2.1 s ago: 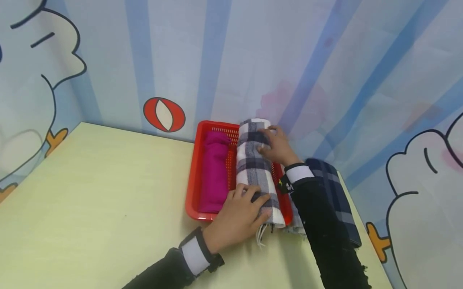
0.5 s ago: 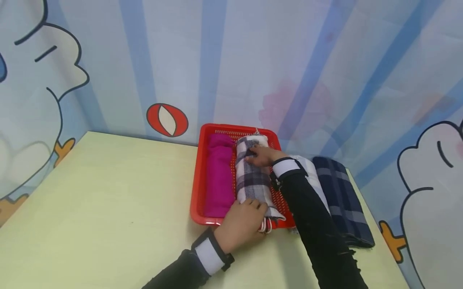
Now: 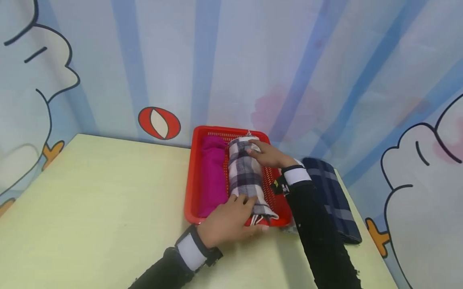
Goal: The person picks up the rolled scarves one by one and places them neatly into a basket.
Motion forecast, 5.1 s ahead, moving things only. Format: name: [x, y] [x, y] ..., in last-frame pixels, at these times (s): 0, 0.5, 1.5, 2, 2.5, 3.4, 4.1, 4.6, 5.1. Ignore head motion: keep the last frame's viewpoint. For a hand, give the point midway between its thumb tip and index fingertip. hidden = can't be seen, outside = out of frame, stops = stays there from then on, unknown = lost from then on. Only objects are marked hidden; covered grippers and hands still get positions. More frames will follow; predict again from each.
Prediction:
left hand: [260, 209] [260, 204] [255, 187] [251, 183] [250, 182] [243, 178] [242, 177] stops
right hand: [247, 146] [256, 150] [276, 160] [281, 164] [288, 169] [290, 178] [296, 179] [295, 181] [296, 184]

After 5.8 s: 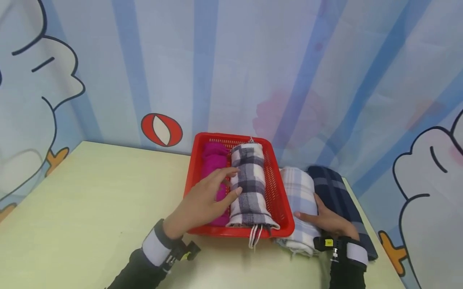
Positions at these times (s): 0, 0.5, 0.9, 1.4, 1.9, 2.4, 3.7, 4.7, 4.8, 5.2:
light blue plaid rolled scarf: [300, 209] [299, 207] [296, 206] [298, 204] [301, 199] [304, 195] [314, 184] [315, 182] stops
left hand: [238, 179] [237, 178] [234, 175] [234, 175] [233, 174] stops
right hand: [299, 197] [297, 196] [295, 192] [294, 191] [296, 189] [302, 184] [317, 174] stops

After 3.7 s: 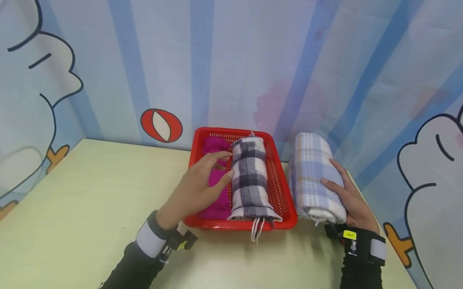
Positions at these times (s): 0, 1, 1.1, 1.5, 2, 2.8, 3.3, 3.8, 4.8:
light blue plaid rolled scarf: [316, 177] [317, 175] [317, 174] [318, 174] [319, 172] [323, 166] [324, 163] [314, 161] [288, 161]
right hand: [320, 167] [321, 166] [321, 166] [321, 165] [323, 163] [330, 160] [333, 157] [323, 156] [300, 155]

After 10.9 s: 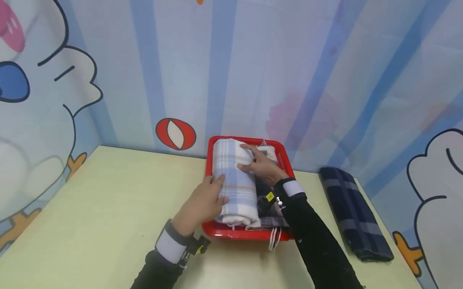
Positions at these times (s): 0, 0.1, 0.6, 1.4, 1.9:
left hand: [226, 185] [225, 187] [225, 194] [227, 187] [234, 180]
right hand: [239, 155] [238, 156] [237, 158] [241, 159] [252, 160]

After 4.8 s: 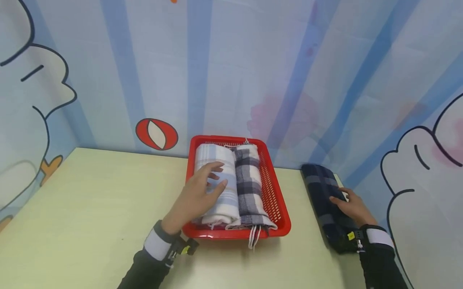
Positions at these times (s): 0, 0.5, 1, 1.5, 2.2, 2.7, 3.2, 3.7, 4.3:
navy plaid rolled scarf: [330, 207] [330, 208] [329, 209] [329, 212] [329, 216] [328, 218] [326, 220] [326, 221] [327, 216]
left hand: [225, 173] [225, 172] [224, 168] [227, 167] [231, 161] [232, 157] [231, 154] [230, 146] [234, 142]
right hand: [327, 188] [330, 195] [330, 201] [328, 207] [325, 210] [325, 209] [324, 209] [326, 207] [326, 201]

